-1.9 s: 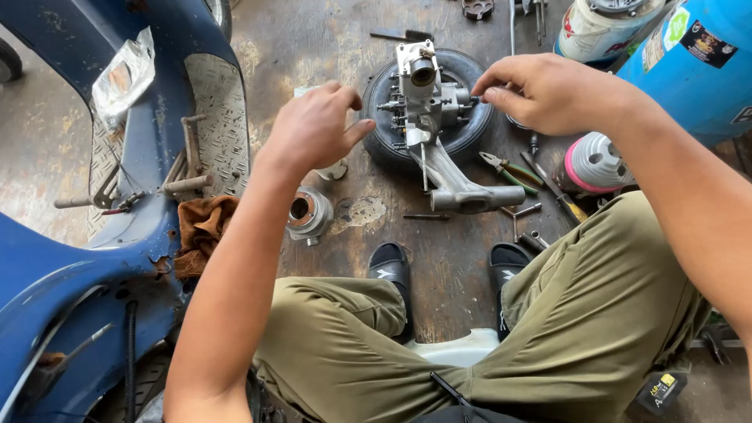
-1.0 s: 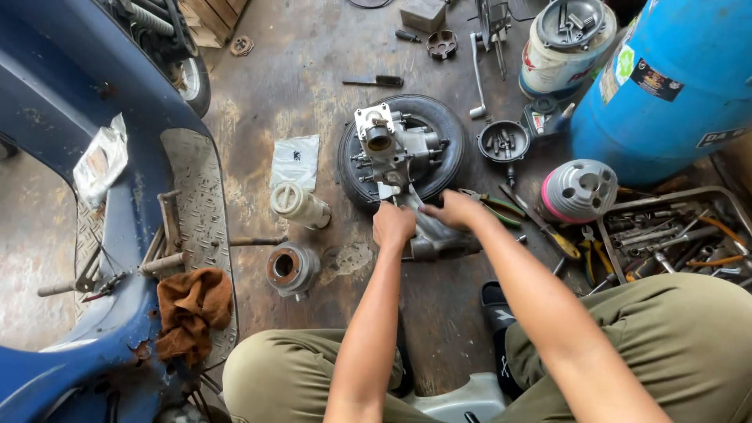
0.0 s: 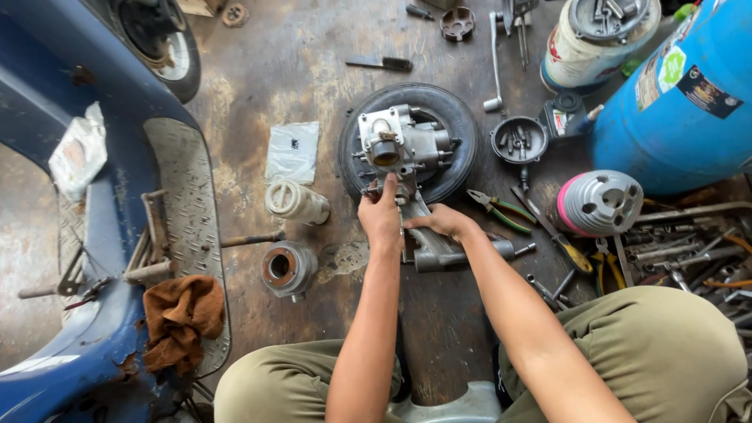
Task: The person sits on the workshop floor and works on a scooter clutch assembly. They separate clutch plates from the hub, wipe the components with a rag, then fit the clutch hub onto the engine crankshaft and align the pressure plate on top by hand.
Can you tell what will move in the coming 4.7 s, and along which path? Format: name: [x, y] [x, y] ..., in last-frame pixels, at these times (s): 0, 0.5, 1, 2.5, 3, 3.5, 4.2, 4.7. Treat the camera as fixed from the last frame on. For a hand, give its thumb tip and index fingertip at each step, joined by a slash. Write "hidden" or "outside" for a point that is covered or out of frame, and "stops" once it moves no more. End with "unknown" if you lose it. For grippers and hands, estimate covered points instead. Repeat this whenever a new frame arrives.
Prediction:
left hand: [392, 177]/[379, 181] [382, 167]/[377, 175] [361, 184]/[373, 187] [368, 183]/[378, 195] [370, 184]/[377, 196] [368, 185]/[376, 193] stops
right hand: [407, 225]/[418, 223] [408, 222]/[422, 218] [410, 227]/[424, 221] [393, 191]/[398, 184] [393, 190]/[400, 195] [393, 192]/[399, 197] [390, 195]/[396, 189] [390, 193]/[394, 186]

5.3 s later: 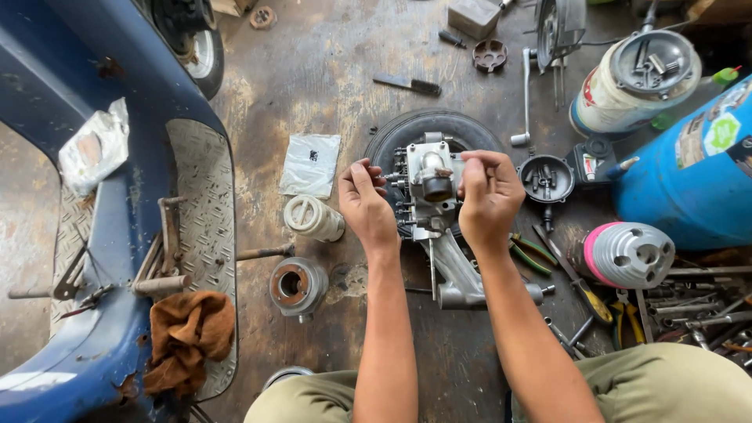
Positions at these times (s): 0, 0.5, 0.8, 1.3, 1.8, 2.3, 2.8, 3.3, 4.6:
left hand: [354, 165]/[368, 161] [368, 133]/[389, 138] [378, 335]/[407, 331] unknown
right hand: [471, 159]/[460, 158] outside/[456, 11] [751, 87]/[646, 127] unknown

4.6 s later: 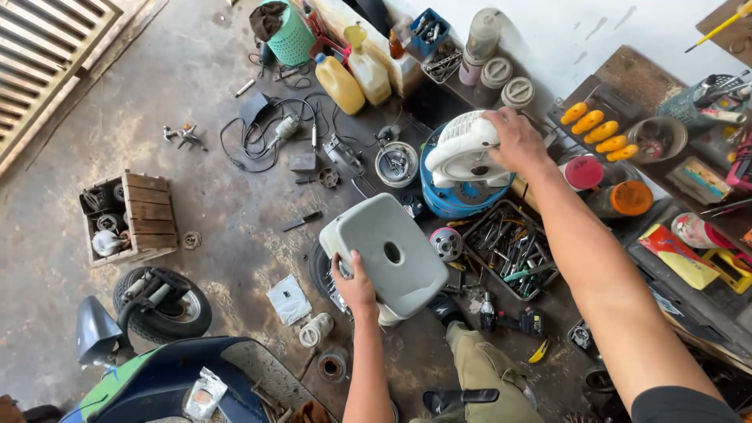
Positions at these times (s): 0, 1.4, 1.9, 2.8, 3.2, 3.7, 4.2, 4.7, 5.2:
grey plastic stool: [388, 255] [355, 246] [335, 293] [132, 237] [143, 186] [112, 148] [102, 131] [155, 125] [239, 135]
white electric fan: [468, 149] [481, 145] [486, 139] [486, 139] hidden hidden hidden hidden hidden
left hand: [354, 247]/[334, 251] [331, 243]/[310, 255] [313, 292]/[293, 299] [163, 288]/[167, 278] [164, 212]/[181, 226] [131, 157]/[115, 180] [137, 156]/[119, 140] [173, 144]/[168, 123] [246, 147]/[256, 126]
right hand: [491, 149]/[485, 114] [463, 148]/[488, 125] [377, 284]/[390, 274] [189, 209]/[218, 198] [163, 161]/[182, 165] [150, 143]/[174, 146] [132, 118]/[145, 100] [184, 122]/[191, 105] [279, 139]/[292, 142]

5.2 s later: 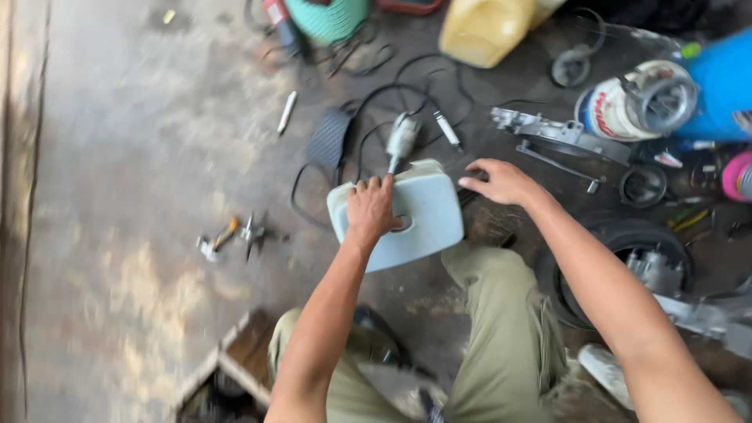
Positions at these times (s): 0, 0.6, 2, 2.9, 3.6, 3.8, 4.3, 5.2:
grey plastic stool: [399, 219] [425, 192] [401, 305] stops
rusty perforated clutch basket: [477, 179] [491, 170] [243, 301] [205, 373] [247, 380] [243, 389] [291, 403] [322, 331]
steel clutch hub with holed disc: [334, 367] [334, 367] [334, 367] [334, 367] [334, 367] [334, 367] [335, 378] [276, 331]
brown clutch friction plates: [334, 367] [334, 367] [334, 367] [334, 367] [334, 367] [334, 367] [336, 379] [277, 332]
left hand: [396, 223]/[386, 179] [406, 207]/[406, 166] [209, 315]/[230, 272] [182, 412]/[174, 383] [238, 403]/[222, 387] [239, 414]/[221, 397] [265, 410]/[263, 400] [316, 349]/[314, 329]
right hand: [464, 182]/[469, 170] [489, 189]/[489, 159] [273, 328]/[213, 324] [185, 410]/outside [202, 420]/outside outside [326, 395]/[327, 393] [274, 348]/[273, 351]

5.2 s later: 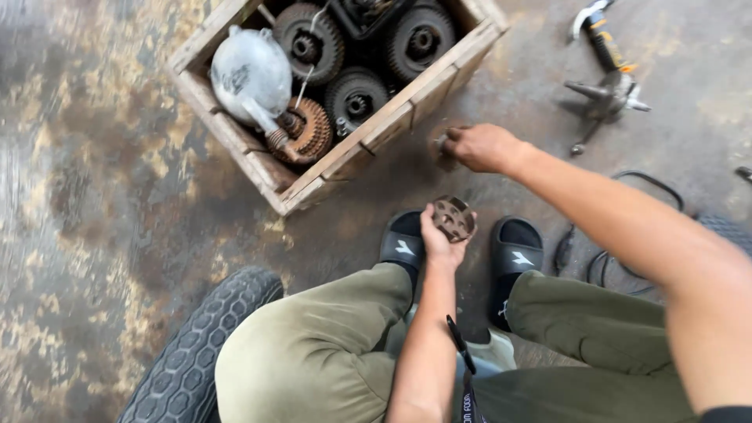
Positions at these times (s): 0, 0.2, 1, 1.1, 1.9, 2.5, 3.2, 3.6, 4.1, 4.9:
rusty perforated clutch basket: [452, 219] [447, 207] [566, 181] [555, 180] [532, 185] [598, 193] [530, 185] [560, 170] [601, 187] [599, 184]
steel clutch hub with holed disc: [448, 145] [514, 143] [717, 196] [709, 198] [586, 189] [670, 202] [562, 161] [583, 182] [638, 208] [739, 233]
brown clutch friction plates: [445, 146] [509, 145] [704, 195] [698, 197] [624, 200] outside [596, 157] [536, 189] hidden hidden
left hand: [427, 201]/[448, 203] [420, 193]/[449, 184] [543, 172]/[588, 151] [540, 177]/[581, 151] [513, 183]/[560, 167] [579, 187]/[652, 135] [509, 160]/[531, 118] [526, 176]/[561, 118] [568, 196]/[627, 133] [556, 163]/[634, 127]
right hand: [462, 149]/[453, 146] [519, 159]/[520, 140] [667, 206]/[674, 171] [654, 207]/[663, 175] [631, 260]/[704, 145] [751, 260]/outside [564, 181]/[565, 138] [511, 213]/[519, 174] [671, 198]/[662, 160] [691, 238]/[702, 213]

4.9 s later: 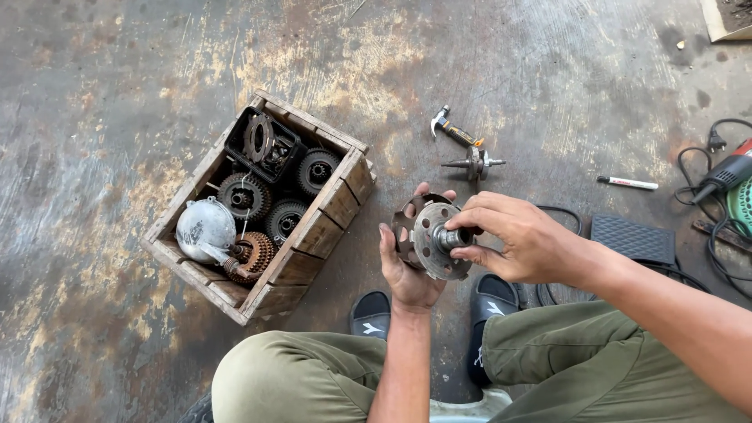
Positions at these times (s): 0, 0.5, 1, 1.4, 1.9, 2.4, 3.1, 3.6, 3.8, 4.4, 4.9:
rusty perforated clutch basket: [416, 230] [415, 231] [428, 243] [431, 240] [433, 239] [432, 242] [436, 243] [435, 245] [436, 243] [440, 238] [439, 235]
left hand: [377, 227]/[421, 185] [373, 227]/[416, 187] [393, 227]/[443, 187] [393, 228]/[442, 187] [396, 228]/[446, 189] [396, 233]/[443, 188] [393, 237]/[447, 191] [391, 247]/[442, 191] [393, 245]/[446, 193] [382, 238]/[435, 199] [387, 244]/[433, 198]
right hand: [456, 250]/[453, 231] [466, 243]/[461, 221] [458, 244]/[458, 227] [455, 252]/[454, 235] [452, 251]/[452, 234] [450, 257]/[448, 236] [449, 257]/[447, 240] [449, 255]/[448, 235] [447, 255]/[446, 230] [509, 197]/[484, 187] [468, 249]/[453, 220]

